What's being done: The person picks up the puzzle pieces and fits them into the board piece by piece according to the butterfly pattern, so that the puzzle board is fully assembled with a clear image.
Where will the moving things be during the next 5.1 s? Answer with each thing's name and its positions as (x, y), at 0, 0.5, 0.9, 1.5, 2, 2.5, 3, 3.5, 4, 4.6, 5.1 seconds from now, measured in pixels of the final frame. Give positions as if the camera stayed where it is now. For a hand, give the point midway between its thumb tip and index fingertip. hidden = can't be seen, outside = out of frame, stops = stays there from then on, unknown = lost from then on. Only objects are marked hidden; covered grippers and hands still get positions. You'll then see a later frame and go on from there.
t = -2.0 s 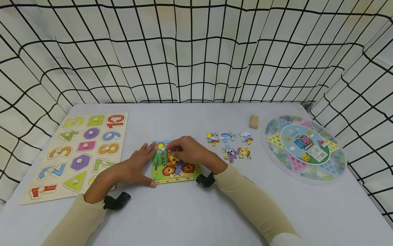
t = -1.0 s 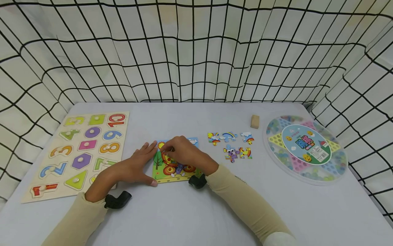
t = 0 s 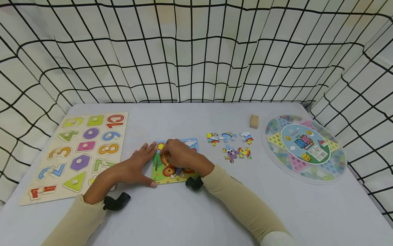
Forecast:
right hand: (156, 155) (158, 153) (165, 147) (180, 145) (192, 144) (208, 141) (220, 145) (218, 149) (219, 149) stops

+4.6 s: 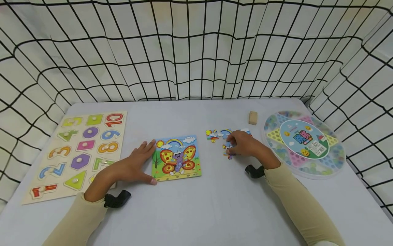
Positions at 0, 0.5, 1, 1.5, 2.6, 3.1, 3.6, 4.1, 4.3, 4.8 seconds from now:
purple butterfly face puzzle piece: (228, 149) (228, 148) (230, 147) (228, 146) (205, 148) (189, 150) (182, 153) (177, 155) stops
right hand: (220, 146) (220, 145) (220, 141) (217, 138) (197, 140) (181, 142) (172, 145) (168, 147) (168, 148) (168, 150)

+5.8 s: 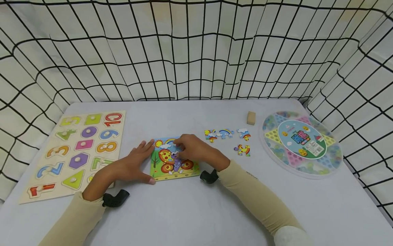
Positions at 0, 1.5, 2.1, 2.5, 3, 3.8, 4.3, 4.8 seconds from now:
yellow butterfly right-wing puzzle piece: (243, 150) (243, 150) (243, 150) (242, 149) (242, 149) (243, 148) (240, 150) (233, 147)
right hand: (167, 149) (219, 141) (234, 143) (237, 144) (236, 148) (237, 146) (233, 146) (225, 143)

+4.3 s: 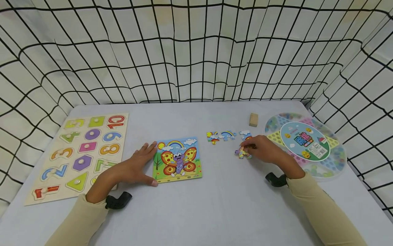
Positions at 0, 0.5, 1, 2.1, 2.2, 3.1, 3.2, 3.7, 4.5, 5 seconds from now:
yellow butterfly right-wing puzzle piece: (243, 152) (235, 149) (224, 148) (201, 156) (197, 157) (188, 156) stops
right hand: (235, 148) (227, 144) (217, 144) (194, 150) (190, 152) (178, 151) (178, 152) (179, 153) (193, 139) (202, 134)

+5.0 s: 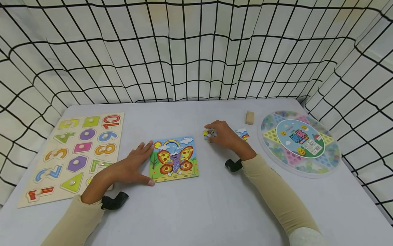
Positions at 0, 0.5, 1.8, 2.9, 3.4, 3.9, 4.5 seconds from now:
sun puzzle piece: (209, 134) (209, 133) (209, 134) (183, 137) (169, 140) (161, 142) (159, 145)
right hand: (199, 133) (199, 134) (200, 130) (175, 132) (161, 136) (154, 139) (151, 142)

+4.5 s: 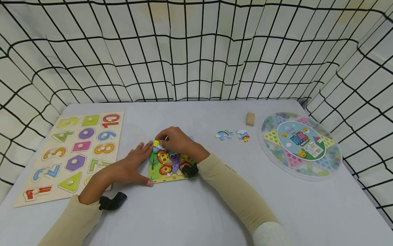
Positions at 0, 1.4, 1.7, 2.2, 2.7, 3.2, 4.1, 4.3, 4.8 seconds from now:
right hand: (151, 142) (151, 145) (151, 146) (153, 143) (174, 132) (204, 129) (217, 131) stops

